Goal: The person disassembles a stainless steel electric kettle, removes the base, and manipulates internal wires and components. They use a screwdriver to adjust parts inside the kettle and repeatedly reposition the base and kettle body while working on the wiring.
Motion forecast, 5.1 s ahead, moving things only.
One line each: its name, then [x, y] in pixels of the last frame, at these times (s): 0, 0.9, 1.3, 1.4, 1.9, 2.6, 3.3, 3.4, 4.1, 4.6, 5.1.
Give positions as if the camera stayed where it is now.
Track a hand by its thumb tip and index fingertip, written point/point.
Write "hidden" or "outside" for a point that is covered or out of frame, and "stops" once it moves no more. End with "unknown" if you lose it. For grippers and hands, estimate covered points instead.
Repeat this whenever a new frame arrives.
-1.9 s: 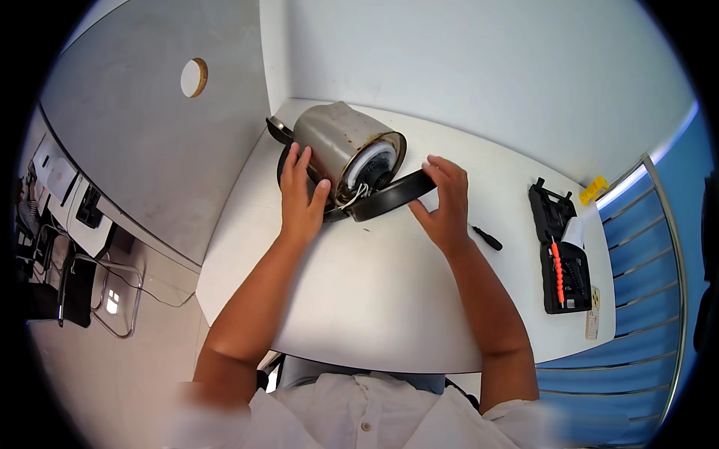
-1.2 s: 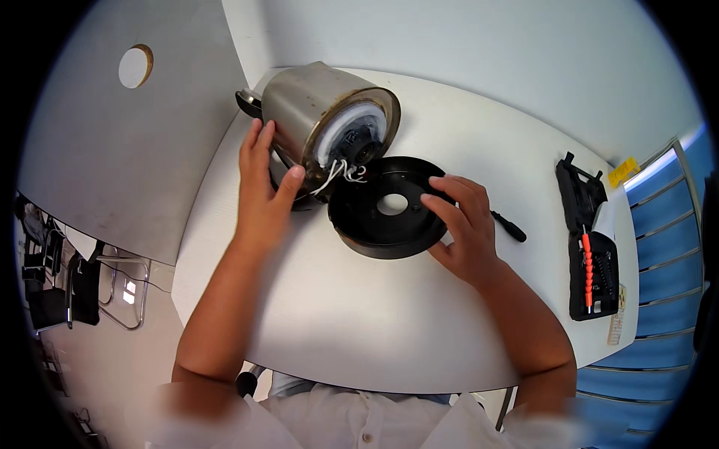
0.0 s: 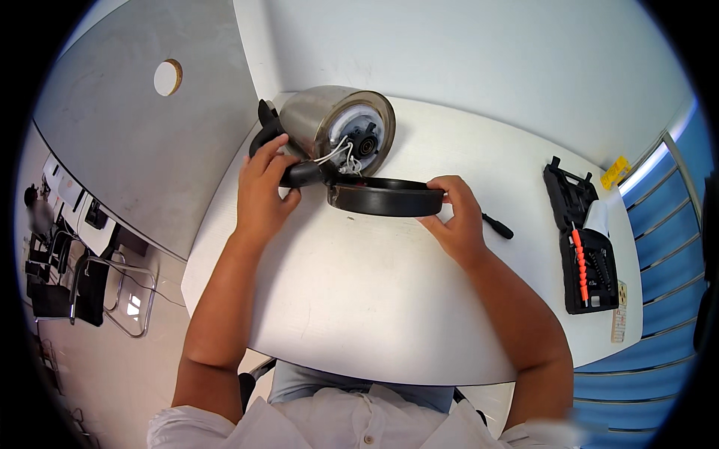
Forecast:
stainless steel electric kettle: [329, 135] [314, 146] [315, 147] [316, 148] [313, 148] [319, 148] [308, 147] [307, 148] [314, 146] stops
round black kettle base cover: [384, 196] [370, 233] [366, 240] [367, 241] [366, 246] stops
white kettle wires: [348, 157] [348, 157] [348, 157] [348, 157] [348, 157] [348, 157] [329, 169] [323, 171] [332, 168] [343, 172] [346, 174]
left hand: [292, 191]/[294, 163] [267, 171]/[268, 150] [270, 172]/[270, 150] [272, 173]/[272, 150] [274, 176]/[274, 129] [280, 178]/[281, 157] [286, 176]/[286, 155] [285, 176]/[285, 156] [278, 174]/[279, 153] [288, 174]/[289, 156] [292, 178]/[296, 158]
right hand: [415, 215]/[431, 188] [411, 238]/[415, 225] [409, 243]/[412, 227] [409, 242]/[407, 224] [420, 230]/[401, 222] [416, 222]/[409, 213] [346, 203]/[353, 214] [343, 204]/[350, 215] [362, 194]/[371, 204] [357, 207]/[369, 208] [358, 208]/[370, 210]

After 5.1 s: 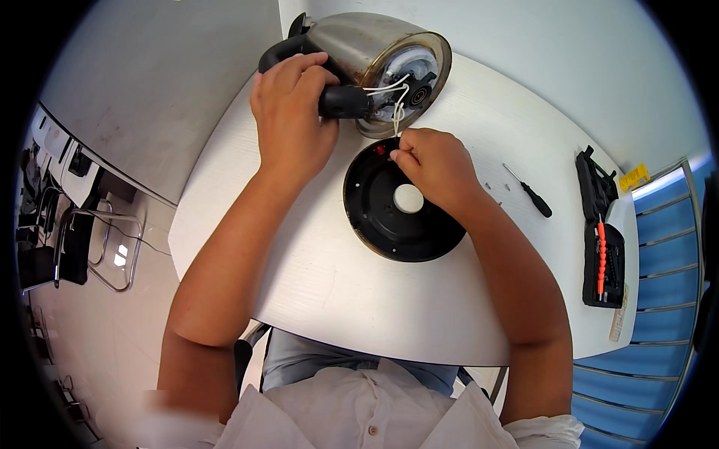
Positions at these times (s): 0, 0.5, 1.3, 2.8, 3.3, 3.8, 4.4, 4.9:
stainless steel electric kettle: [368, 72] [367, 71] [366, 70] [362, 70] [358, 68] [337, 88] stops
white kettle wires: [399, 111] [396, 107] [400, 104] [408, 109] [409, 110] [389, 118] [386, 124] [379, 126]
left hand: [323, 108]/[334, 83] [321, 106]/[329, 80] [320, 106]/[328, 81] [330, 118]/[331, 92] [338, 131]/[337, 98] [333, 218]/[358, 188] [407, 258]/[400, 260] [417, 264]/[419, 262]
right hand: [397, 155]/[409, 159] [412, 143]/[394, 139] [416, 145]/[403, 141] [399, 159]/[403, 153] [402, 158]/[404, 153] [397, 162]/[400, 157] [399, 160]/[405, 158] [388, 167]/[394, 164]

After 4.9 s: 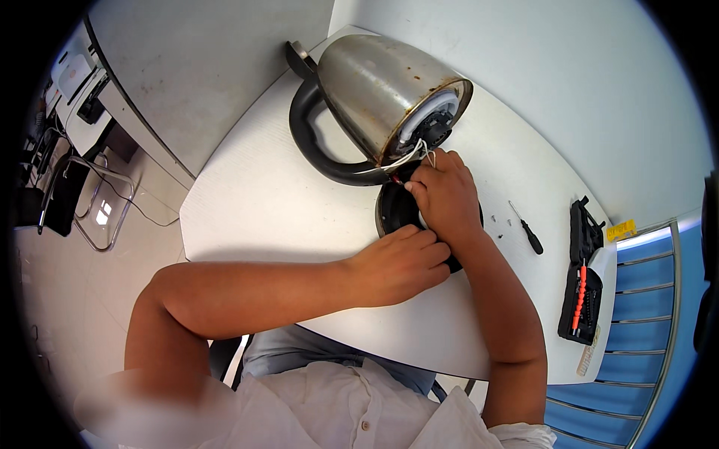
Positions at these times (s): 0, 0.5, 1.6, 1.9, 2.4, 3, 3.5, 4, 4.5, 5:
round black kettle base cover: [427, 218] [427, 218] [459, 205] [452, 212] [455, 209] [454, 210] [459, 224] [455, 214] stops
left hand: [425, 277]/[427, 276] [431, 282]/[430, 280] [444, 250]/[450, 247] [413, 260]/[422, 253] [402, 248]/[413, 244] [407, 250]/[410, 235] [406, 256]/[410, 234] [407, 250]/[404, 227] stops
right hand: [411, 185]/[417, 183] [401, 194]/[407, 195] [444, 202]/[445, 197] [425, 209]/[428, 205] [421, 200]/[419, 201] [429, 199]/[428, 177] [458, 196]/[446, 178] [445, 187]/[441, 182] [439, 183]/[445, 184] [439, 184]/[442, 187]

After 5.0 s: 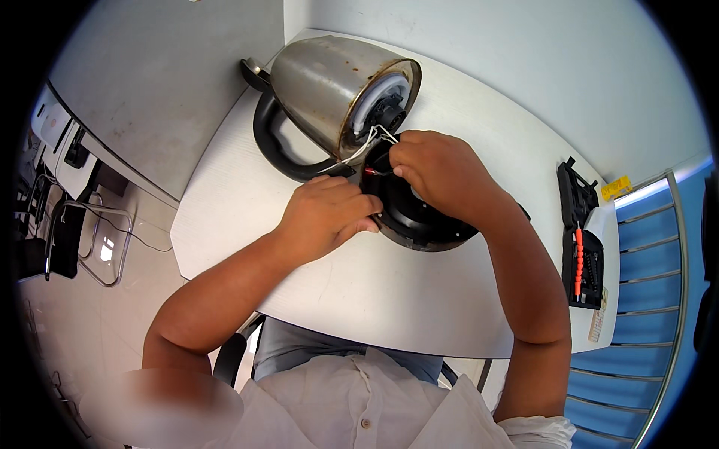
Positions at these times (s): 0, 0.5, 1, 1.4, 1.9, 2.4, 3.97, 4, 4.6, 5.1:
left hand: [380, 233]/[372, 212] [380, 231]/[374, 208] [379, 235]/[371, 211] [380, 233]/[371, 212] [378, 235]/[373, 216] [376, 227]/[371, 189] [384, 199]/[388, 183] [385, 199]/[388, 183] [382, 210]/[389, 186] [381, 213]/[388, 184]
right hand: [402, 168]/[405, 170] [405, 170]/[398, 173] [402, 181]/[401, 185] [400, 186]/[400, 187] [387, 190]/[382, 180] [386, 182]/[386, 180] [382, 195]/[384, 194] [382, 196]/[384, 194] [387, 194]/[387, 192] [388, 191]/[388, 191]

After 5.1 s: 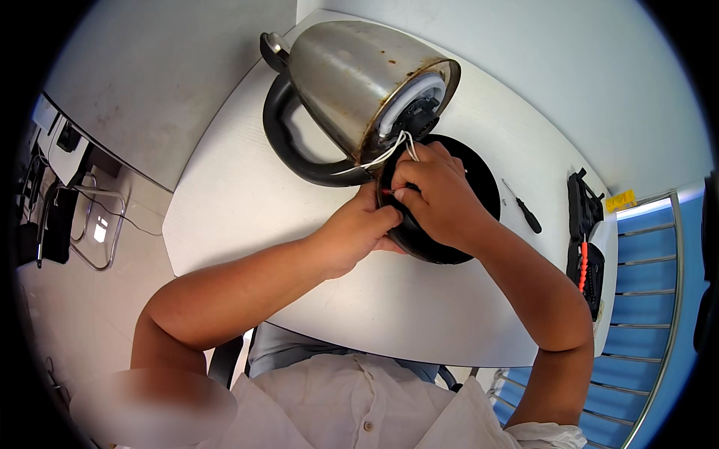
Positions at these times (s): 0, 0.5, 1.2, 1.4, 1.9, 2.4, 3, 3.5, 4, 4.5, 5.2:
right hand: [405, 193]/[405, 193] [402, 197]/[399, 195] [400, 194]/[401, 195] [405, 189]/[401, 189] [426, 187]/[422, 185] [423, 186]/[421, 188] [422, 189]/[419, 189] [420, 192]/[418, 193] [419, 187]/[417, 191] [417, 183]/[418, 186] [415, 186]/[422, 188]

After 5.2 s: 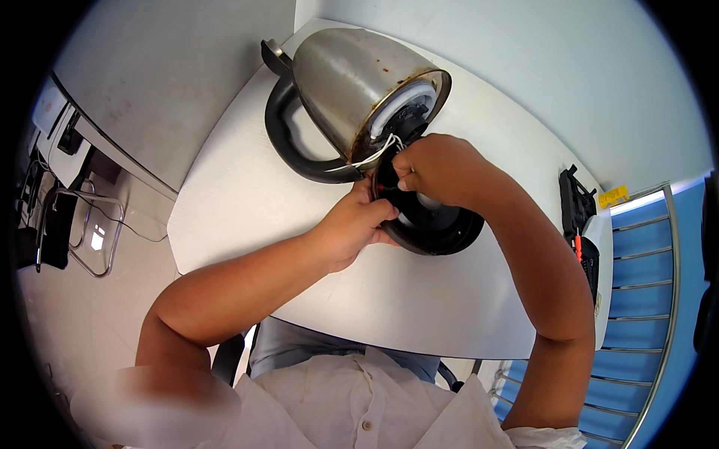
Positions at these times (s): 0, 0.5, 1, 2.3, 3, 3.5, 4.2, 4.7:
left hand: [394, 210]/[400, 179] [397, 210]/[401, 177] [396, 214]/[398, 175] [389, 198]/[404, 181] [375, 184]/[403, 180] [380, 193]/[403, 175] [390, 188]/[387, 167] [389, 186]/[387, 168]
right hand: [410, 183]/[418, 186] [418, 180]/[423, 181] [415, 181]/[421, 178] [422, 184]/[416, 181] [441, 166]/[429, 162] [423, 186]/[421, 188] [415, 187]/[417, 188] [410, 187]/[412, 190]

